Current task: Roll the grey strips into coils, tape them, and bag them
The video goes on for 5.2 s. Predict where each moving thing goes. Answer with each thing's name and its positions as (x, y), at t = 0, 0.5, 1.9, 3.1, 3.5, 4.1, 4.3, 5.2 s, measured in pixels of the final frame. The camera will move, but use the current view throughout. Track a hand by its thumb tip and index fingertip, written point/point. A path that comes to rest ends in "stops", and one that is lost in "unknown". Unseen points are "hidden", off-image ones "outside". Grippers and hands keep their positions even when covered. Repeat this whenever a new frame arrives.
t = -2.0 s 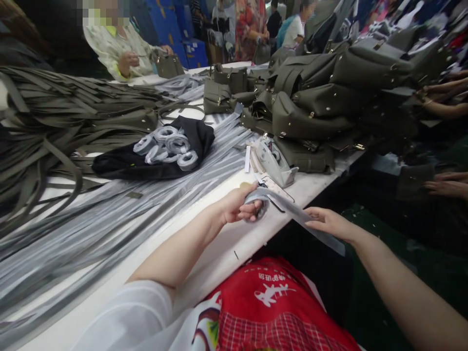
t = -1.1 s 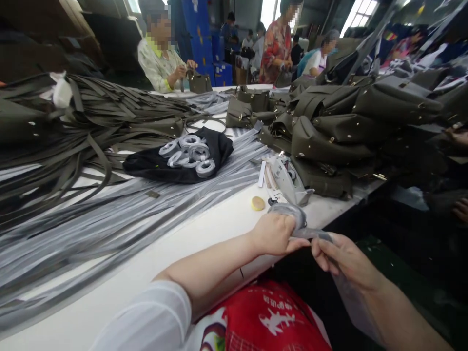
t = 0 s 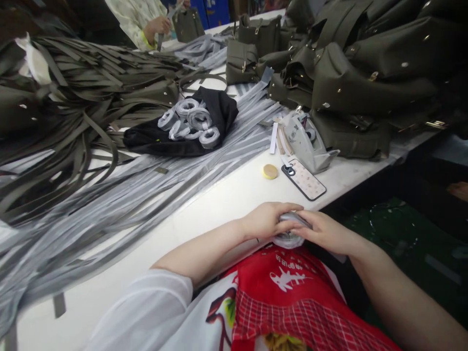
grey strip in translucent sleeve: (290, 232) (259, 232) (244, 197) (258, 221) (276, 246) (286, 252) (284, 251) (286, 248)
white paper band: hidden hidden (268, 168) (269, 208) (280, 234) (290, 228) (286, 224) (291, 234)
left hand: (296, 222)/(303, 209) (257, 212)/(264, 215) (241, 183)/(247, 185) (262, 202)/(265, 211) (284, 229)/(275, 241) (290, 237)/(290, 246) (287, 229)/(286, 242) (294, 241)/(286, 231)
right hand: (293, 229)/(288, 224) (261, 229)/(257, 227) (280, 174)/(276, 183) (266, 210)/(270, 212) (278, 216)/(285, 225) (285, 224)/(283, 232) (291, 223)/(287, 233) (286, 237)/(292, 236)

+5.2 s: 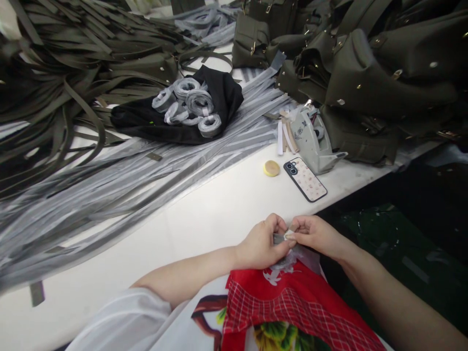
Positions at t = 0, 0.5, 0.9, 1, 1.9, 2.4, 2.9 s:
grey strip in translucent sleeve: (284, 250) (276, 239) (278, 232) (278, 230) (295, 215) (292, 206) (279, 197)
white paper band: (290, 236) (285, 225) (287, 222) (287, 220) (290, 215) (289, 207) (280, 197)
left hand: (293, 244)/(285, 232) (291, 229)/(291, 225) (298, 223)/(292, 221) (298, 219)/(291, 217) (300, 218)/(291, 210) (298, 211)/(291, 204) (288, 198)/(279, 192)
right hand: (285, 238)/(291, 237) (296, 237)/(283, 224) (299, 232)/(288, 219) (297, 234)/(286, 216) (342, 145)/(335, 152) (342, 160)/(339, 167) (305, 198)/(304, 205)

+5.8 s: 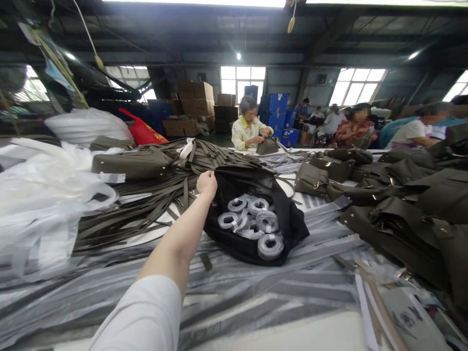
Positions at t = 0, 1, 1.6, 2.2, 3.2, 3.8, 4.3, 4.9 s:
grey strip in translucent sleeve: hidden (236, 289) outside hidden hidden hidden hidden hidden
left hand: (219, 179)/(216, 179) (245, 286)/(243, 271) outside unknown

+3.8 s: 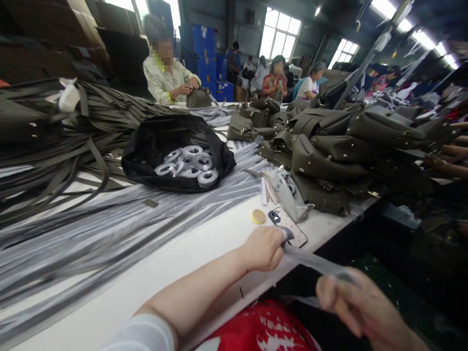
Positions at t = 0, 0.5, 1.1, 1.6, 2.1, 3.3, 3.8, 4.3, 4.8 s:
grey strip in translucent sleeve: (300, 253) (304, 268) (308, 264) (291, 280) (274, 295) (269, 221) (300, 244) (260, 217) (274, 236)
left hand: (284, 251)/(287, 247) (303, 245)/(317, 284) (288, 262)/(272, 268) (285, 296)/(281, 304) (289, 296)/(270, 302) (266, 206)/(273, 223) (290, 241)/(277, 258) (260, 205)/(269, 211) (273, 213)/(272, 243)
right hand: (329, 281)/(320, 304) (307, 275)/(295, 258) (306, 224)/(295, 240) (272, 220)/(275, 210) (273, 221)/(274, 210) (283, 260)/(278, 251) (331, 248)/(329, 244) (280, 291)/(272, 301) (308, 266)/(302, 261)

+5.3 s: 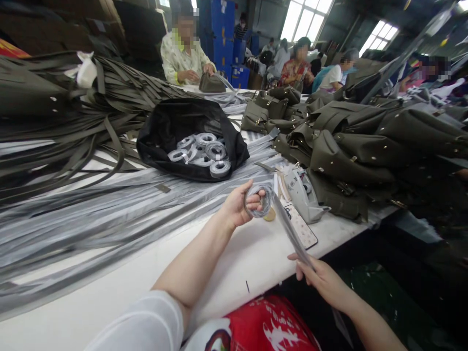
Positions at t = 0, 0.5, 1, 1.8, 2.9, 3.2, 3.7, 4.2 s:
grey strip in translucent sleeve: (258, 201) (297, 237) (291, 236) (296, 242) (254, 247) (254, 247) (271, 274) (271, 273)
white paper band: hidden hidden hidden hidden (278, 180) (276, 181) (257, 228) (259, 230)
left hand: (252, 181)/(264, 194) (307, 245)/(285, 250) (290, 216)/(300, 231) (296, 225)/(297, 225) (257, 232)/(261, 235) (256, 231)/(261, 234) (274, 268)/(276, 268) (274, 266)/(276, 265)
right hand: (297, 263)/(288, 262) (318, 253)/(315, 258) (299, 243)/(278, 245) (297, 245)/(293, 239) (277, 192)/(281, 188) (279, 189)/(282, 191) (264, 231)/(265, 236) (264, 231)/(265, 234)

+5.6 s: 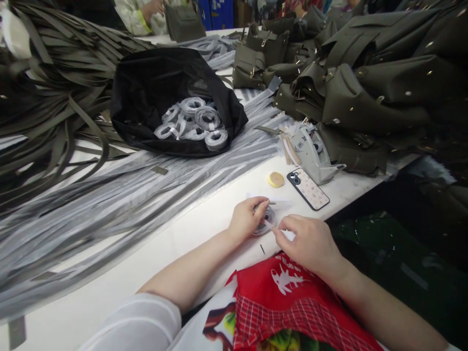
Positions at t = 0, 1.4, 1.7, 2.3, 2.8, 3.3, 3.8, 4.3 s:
grey strip in translucent sleeve: (263, 219) (264, 228) (267, 228) (301, 267) (301, 263) (300, 260) (299, 265) (300, 259)
white paper band: (278, 231) (272, 220) (284, 231) (302, 245) (303, 235) (306, 236) (303, 243) (303, 245)
left hand: (268, 203)/(270, 203) (274, 209)/(275, 210) (277, 212)/(277, 218) (310, 256)/(303, 264) (307, 245)/(300, 258) (310, 245)/(300, 236) (310, 254)/(300, 241) (312, 256)/(302, 242)
right hand: (277, 228)/(283, 234) (269, 225)/(274, 230) (280, 231)/(284, 235) (294, 235)/(291, 246) (303, 231)/(300, 242) (309, 239)/(302, 243) (300, 246)/(306, 245) (300, 249)/(308, 248)

